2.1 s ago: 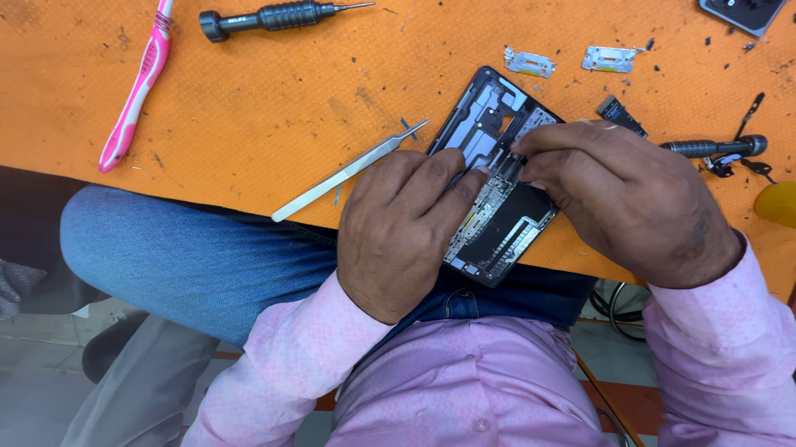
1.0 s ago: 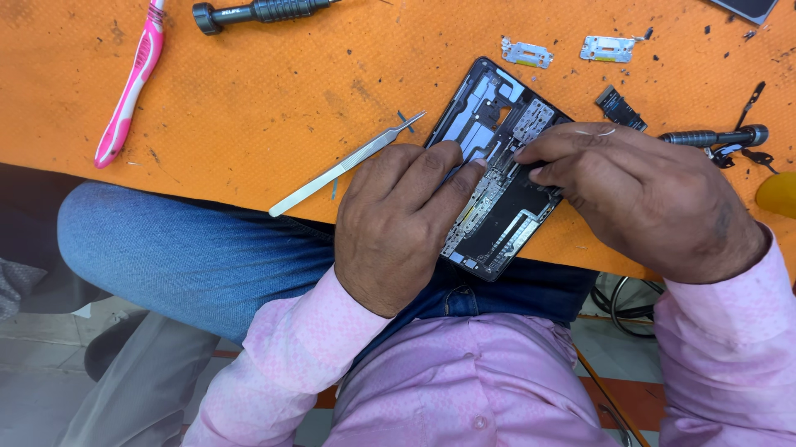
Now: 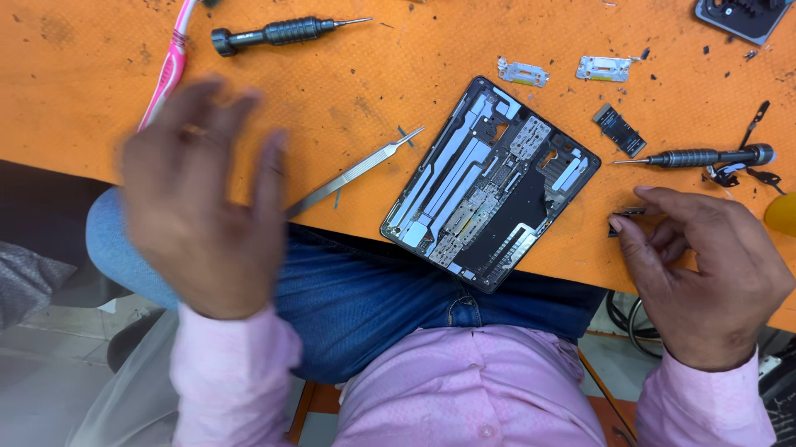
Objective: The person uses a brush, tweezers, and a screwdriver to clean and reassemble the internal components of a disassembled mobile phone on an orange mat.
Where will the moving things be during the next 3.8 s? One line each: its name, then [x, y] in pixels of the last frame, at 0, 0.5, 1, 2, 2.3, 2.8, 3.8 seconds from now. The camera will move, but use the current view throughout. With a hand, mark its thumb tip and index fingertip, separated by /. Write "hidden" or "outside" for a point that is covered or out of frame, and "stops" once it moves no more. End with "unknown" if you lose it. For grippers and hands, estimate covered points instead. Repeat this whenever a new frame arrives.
pink and white toothbrush: [170, 70] [153, 56] [446, 179] [423, 219] [423, 217] [459, 160] [272, 109]
bent black flex cable: [626, 220] [633, 204] [626, 203] stops
left hand: [272, 150]/[249, 117] [162, 121]/[151, 73] [418, 232]/[456, 174] [402, 253]/[454, 198] [399, 254]/[455, 195] [416, 206]/[472, 151] [281, 153]/[266, 103]
right hand: [619, 220]/[653, 189] [610, 225]/[625, 213] [488, 253]/[498, 211] [488, 259]/[496, 215] [489, 256]/[496, 211] [487, 255]/[497, 212] [621, 155]/[640, 135]

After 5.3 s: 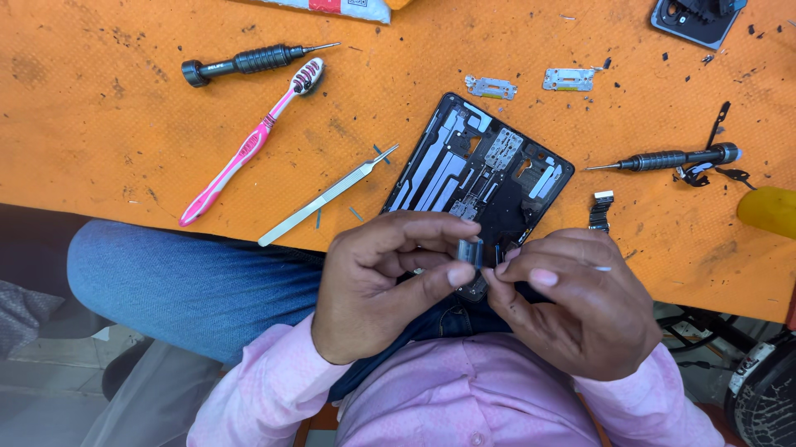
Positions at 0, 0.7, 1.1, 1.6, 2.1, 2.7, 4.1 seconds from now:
flat black flex cable with white print: [480, 255] [479, 259] [481, 262] [478, 265] [478, 271] [488, 268] [482, 277]
left hand: [463, 273]/[471, 223] [458, 294]/[475, 270] [462, 298]/[478, 276] [447, 297]/[475, 278] [457, 302]/[474, 284] [450, 292]/[461, 275] [449, 309]/[440, 308]
right hand: [488, 281]/[539, 257] [492, 262]/[492, 238] [494, 260]/[494, 242] [493, 268]/[491, 245] [486, 273]/[494, 256] [695, 194]/[690, 186] [496, 274]/[491, 249]

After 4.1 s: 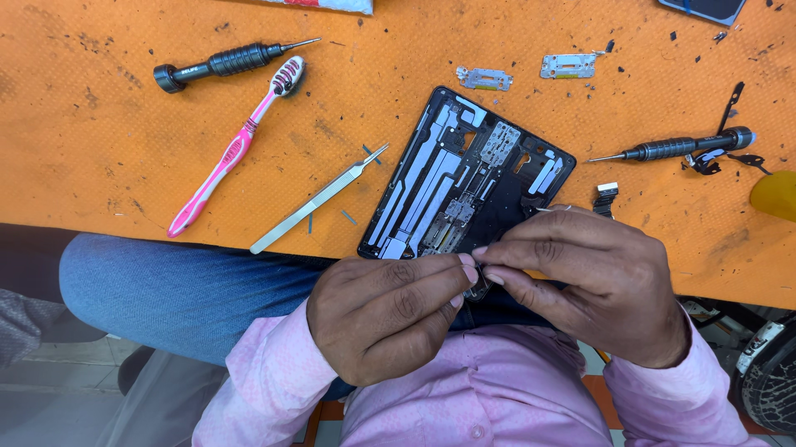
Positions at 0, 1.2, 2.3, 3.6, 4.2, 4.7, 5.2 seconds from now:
opened foldable phone frame: [466, 194] [466, 194] [466, 194] [466, 194] [463, 197] [470, 204] [485, 211]
flat black flex cable with white print: [479, 277] [475, 278] hidden [442, 251] [502, 213] [508, 217] [517, 222]
left hand: [447, 310]/[437, 311] [443, 313]/[433, 312] [439, 286]/[436, 281] [459, 239]/[447, 209] [445, 244]/[387, 150] [453, 234]/[408, 152] [466, 246]/[430, 163]
right hand: [495, 271]/[488, 245] [492, 273]/[488, 248] [617, 238]/[638, 214] [478, 251]/[500, 226] [496, 219]/[522, 199] [501, 225]/[532, 205] [505, 226]/[540, 205]

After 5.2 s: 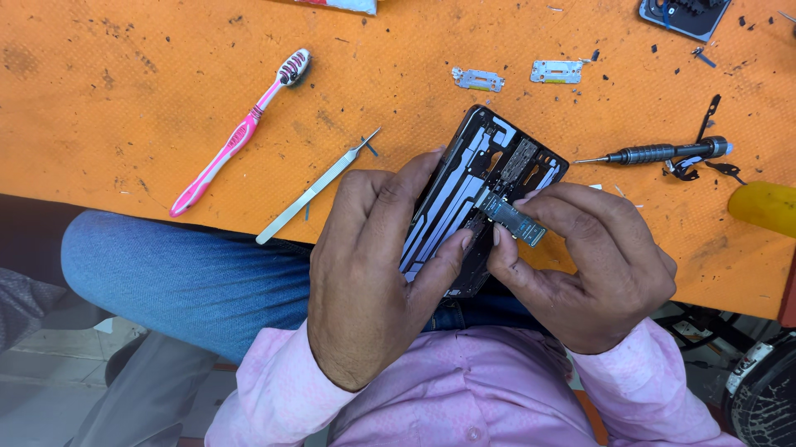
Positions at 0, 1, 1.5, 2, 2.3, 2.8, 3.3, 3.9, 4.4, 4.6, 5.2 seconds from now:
opened foldable phone frame: [479, 202] [477, 212] [480, 213] [485, 215] [485, 218] [481, 222] [484, 220] [484, 220] [499, 220] [495, 211] [504, 204]
flat black flex cable with white print: [510, 217] [502, 224] [503, 228] [500, 231] [499, 235] [495, 235] [494, 228] [496, 225] [512, 227] [507, 211] [514, 205]
left hand: [459, 238]/[429, 153] [472, 235]/[420, 178] [469, 223]/[420, 185] [474, 220]/[430, 154] [470, 224]/[424, 156] [467, 224]/[431, 159] [464, 223]/[440, 159] [458, 224]/[432, 160] [470, 227]/[440, 156] [466, 209]/[436, 140] [495, 224]/[479, 182]
right hand: [498, 221]/[532, 201] [488, 226]/[516, 201] [490, 229]/[514, 205] [488, 230]/[509, 210] [485, 233]/[505, 214] [483, 237]/[506, 214] [487, 236]/[509, 211] [493, 243]/[522, 220] [553, 259]/[571, 196] [545, 239]/[553, 207] [558, 233]/[563, 214]

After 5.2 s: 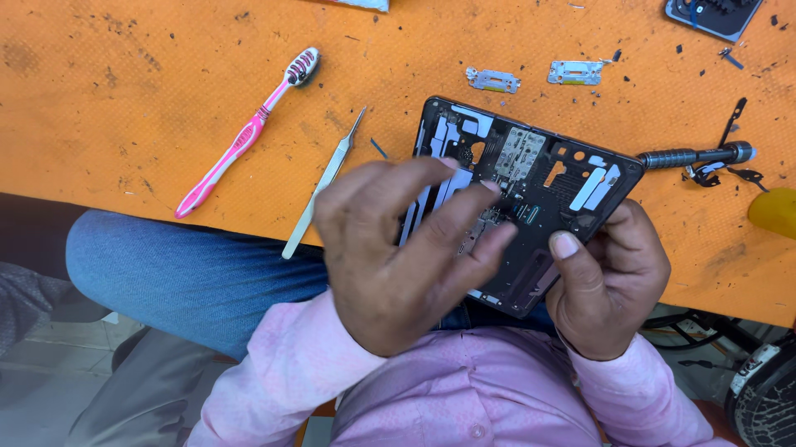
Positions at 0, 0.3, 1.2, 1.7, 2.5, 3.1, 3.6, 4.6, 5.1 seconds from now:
opened foldable phone frame: [510, 205] [512, 214] [511, 222] [509, 222] [504, 227] [501, 230] [517, 240] [454, 274] [450, 263]
flat black flex cable with white print: [520, 210] [517, 227] [508, 223] [507, 224] [511, 230] hidden hidden hidden hidden
left hand: [500, 228]/[484, 186] [522, 247]/[508, 203] [494, 236]/[489, 209] [504, 237]/[495, 216] [517, 249]/[499, 233] [506, 249]/[497, 232] [474, 255]/[410, 134] [427, 292]/[379, 257] [423, 282]/[373, 255]
right hand: [564, 235]/[571, 216] [563, 254]/[572, 236] [561, 263]/[572, 242] [557, 268]/[571, 247] [549, 274]/[569, 248] [544, 280]/[565, 250] [562, 280]/[579, 246] [478, 347]/[473, 344] [495, 323]/[496, 319]

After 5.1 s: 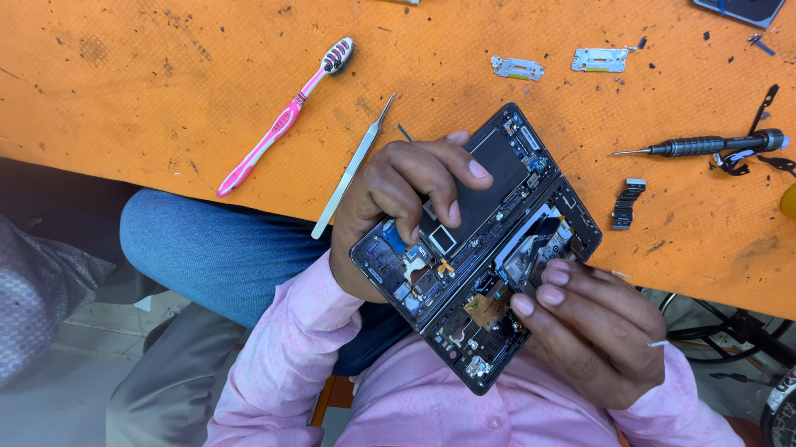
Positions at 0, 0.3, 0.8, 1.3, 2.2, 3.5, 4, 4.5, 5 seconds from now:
opened foldable phone frame: [476, 248] [480, 253] [490, 257] [564, 234] [543, 228] stops
left hand: [451, 261]/[404, 234] [462, 270]/[411, 243] [484, 270]/[433, 238] [520, 254]/[492, 153] [538, 247]/[488, 135] [534, 241]/[488, 145] [531, 259]/[493, 132] [515, 237]/[499, 136] [525, 239]/[508, 121]
right hand: [519, 313]/[520, 306] [519, 310]/[516, 306] [523, 301]/[559, 300] [602, 245]/[615, 201] [566, 250]/[575, 233] [559, 257]/[572, 242] [563, 249]/[573, 231] [545, 247]/[550, 227] [578, 250]/[568, 224]

